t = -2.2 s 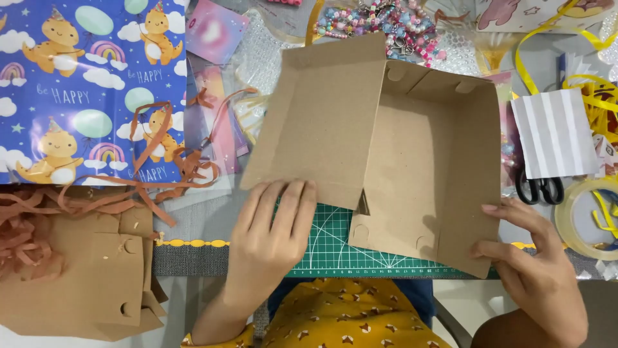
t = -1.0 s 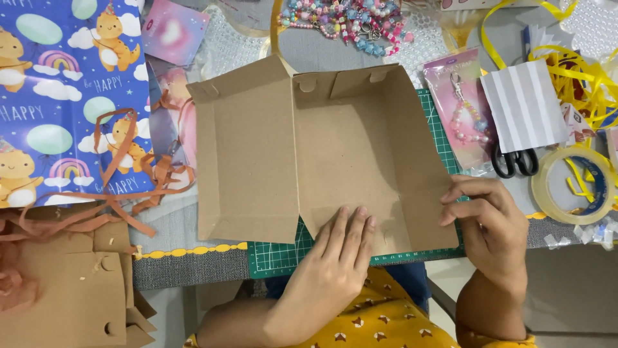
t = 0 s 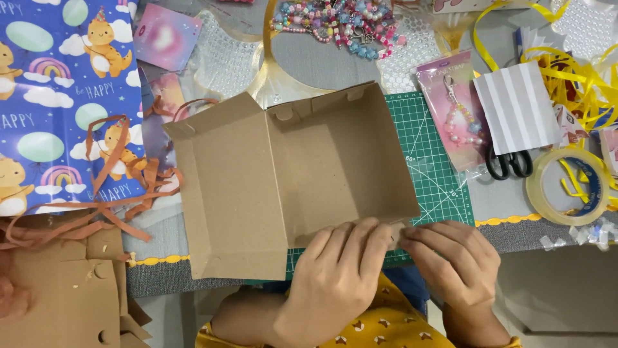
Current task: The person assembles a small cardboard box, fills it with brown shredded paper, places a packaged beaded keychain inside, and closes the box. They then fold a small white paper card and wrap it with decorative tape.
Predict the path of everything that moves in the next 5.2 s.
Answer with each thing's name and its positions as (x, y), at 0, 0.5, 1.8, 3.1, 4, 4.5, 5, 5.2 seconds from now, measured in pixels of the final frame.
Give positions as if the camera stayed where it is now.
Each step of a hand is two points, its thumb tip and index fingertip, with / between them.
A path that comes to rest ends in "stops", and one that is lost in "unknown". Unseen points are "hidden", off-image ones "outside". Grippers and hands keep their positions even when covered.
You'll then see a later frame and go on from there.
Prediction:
small brown cardboard box: (292, 180) (296, 181) (296, 182) (293, 185) (292, 184) (293, 182) (303, 182) (307, 184)
left hand: (386, 240)/(383, 231) (393, 224)/(387, 213) (379, 220)/(392, 217) (392, 220)/(391, 218) (326, 252)/(316, 243) (323, 255)/(321, 234) (312, 248)/(324, 252) (327, 249)/(335, 247)
right hand: (408, 241)/(406, 240) (402, 230)/(402, 245) (406, 232)/(408, 241) (409, 240)/(404, 240) (410, 218)/(414, 215) (347, 248)/(335, 242) (348, 265)/(348, 265) (356, 253)/(357, 263)

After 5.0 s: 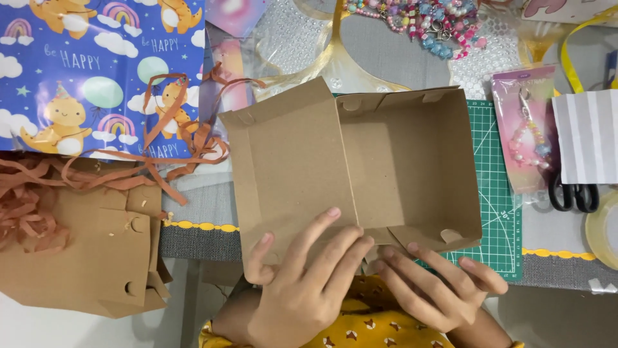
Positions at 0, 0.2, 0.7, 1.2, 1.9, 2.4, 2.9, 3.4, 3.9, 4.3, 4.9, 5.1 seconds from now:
small brown cardboard box: (352, 172) (357, 175) (357, 175) (362, 179) (364, 177) stops
left hand: (356, 241)/(365, 248) (375, 245)/(378, 245) (369, 242)/(369, 255) (374, 239)/(378, 254) (378, 241)/(381, 251) (382, 239)/(388, 248) (380, 240)/(377, 257) (374, 241)/(378, 249) (373, 243)/(372, 249) (380, 245)/(386, 250) (383, 258)/(393, 252) (392, 260)/(399, 258)
right hand: (385, 265)/(383, 265) (394, 255)/(393, 266) (396, 255)/(396, 275) (410, 264)/(401, 280) (402, 256)/(398, 267) (406, 260)/(390, 254) (408, 243)/(407, 255) (397, 258)/(395, 258) (414, 265)/(400, 260) (394, 259)/(395, 268) (414, 268)/(409, 258) (418, 264)/(405, 263)

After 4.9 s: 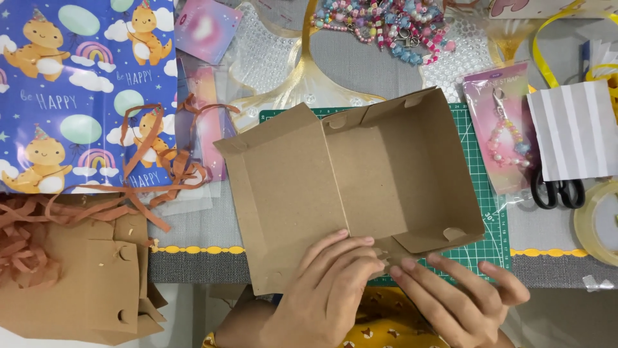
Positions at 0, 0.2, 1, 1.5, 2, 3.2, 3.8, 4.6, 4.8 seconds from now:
small brown cardboard box: (348, 184) (347, 185) (357, 181) (360, 191) (373, 192) (395, 169) (398, 174) stops
left hand: (366, 271)/(375, 263) (377, 271)/(383, 268) (372, 254)/(377, 257) (360, 277)/(365, 280) (360, 263)/(348, 274) (306, 262)/(304, 259) (326, 283)/(319, 272) (326, 283)/(324, 272) (326, 279)/(325, 273)
right hand: (401, 277)/(396, 267) (404, 273)/(392, 272) (406, 259)/(400, 262) (428, 250)/(383, 260) (376, 257)/(389, 265) (361, 267)/(349, 263) (354, 290)/(348, 291) (343, 287)/(344, 295) (345, 292)/(346, 296)

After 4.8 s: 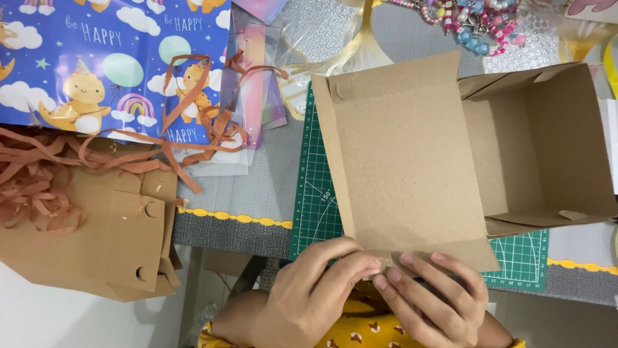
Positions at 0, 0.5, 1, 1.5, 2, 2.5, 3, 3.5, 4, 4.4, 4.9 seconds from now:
left hand: (372, 263)/(372, 257) (375, 264)/(369, 258) (370, 264)/(368, 259) (376, 264)/(373, 257) (363, 256)/(371, 253) (380, 272)/(380, 251) (382, 267)/(377, 256) (377, 284)/(371, 275) (373, 261)/(368, 265) (368, 267)/(382, 281) (383, 279)/(387, 287)
right hand: (379, 279)/(381, 283) (373, 282)/(377, 289) (370, 277)/(375, 289) (379, 276)/(381, 288) (383, 279)/(382, 281) (383, 274)/(386, 291) (404, 294)/(391, 279) (422, 279)/(405, 265) (418, 266)/(406, 265) (419, 275)/(398, 272) (435, 283)/(395, 273)

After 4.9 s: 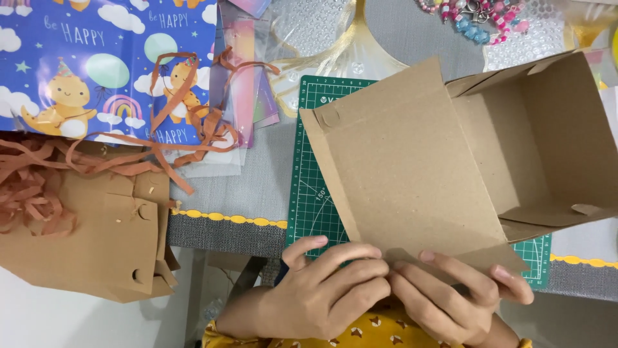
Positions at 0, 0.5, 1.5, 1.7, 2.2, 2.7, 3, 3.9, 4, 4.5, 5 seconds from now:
small brown cardboard box: (464, 164) (431, 197) (372, 159) (372, 163) (372, 164) (356, 162) (349, 159) (344, 161) (343, 162) (339, 171) (337, 169)
left hand: (375, 280)/(381, 287) (289, 198)/(306, 201) (491, 283)/(484, 268) (489, 284)/(478, 281) (492, 276)/(481, 279) (460, 250)/(467, 235) (447, 241)/(444, 250) (449, 243)/(436, 252) (457, 241)/(437, 255) (453, 254)/(424, 261) (460, 262)/(446, 252)
right hand: (429, 283)/(390, 272) (424, 326)/outside (489, 278)/(495, 281) (513, 276)/(517, 275) (489, 266)/(485, 267) (463, 268)/(471, 263) (451, 266)/(458, 268) (445, 256)/(460, 262) (445, 248)/(469, 271) (446, 260)/(459, 265) (439, 262)/(446, 268)

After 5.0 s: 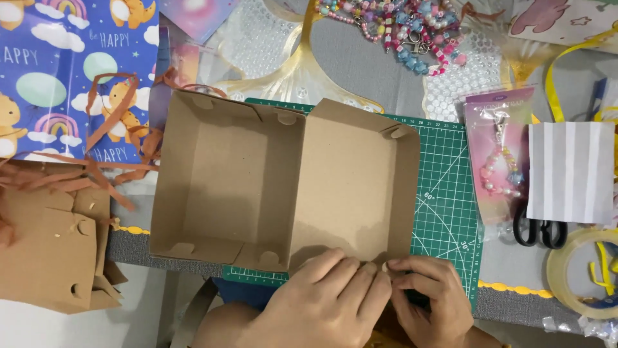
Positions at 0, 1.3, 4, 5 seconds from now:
small brown cardboard box: (290, 186) (313, 181) (349, 187) (349, 187)
left hand: (388, 286)/(379, 274) (169, 206)/(198, 204) unknown
right hand: (387, 279)/(392, 285) (451, 223)/(431, 206) unknown

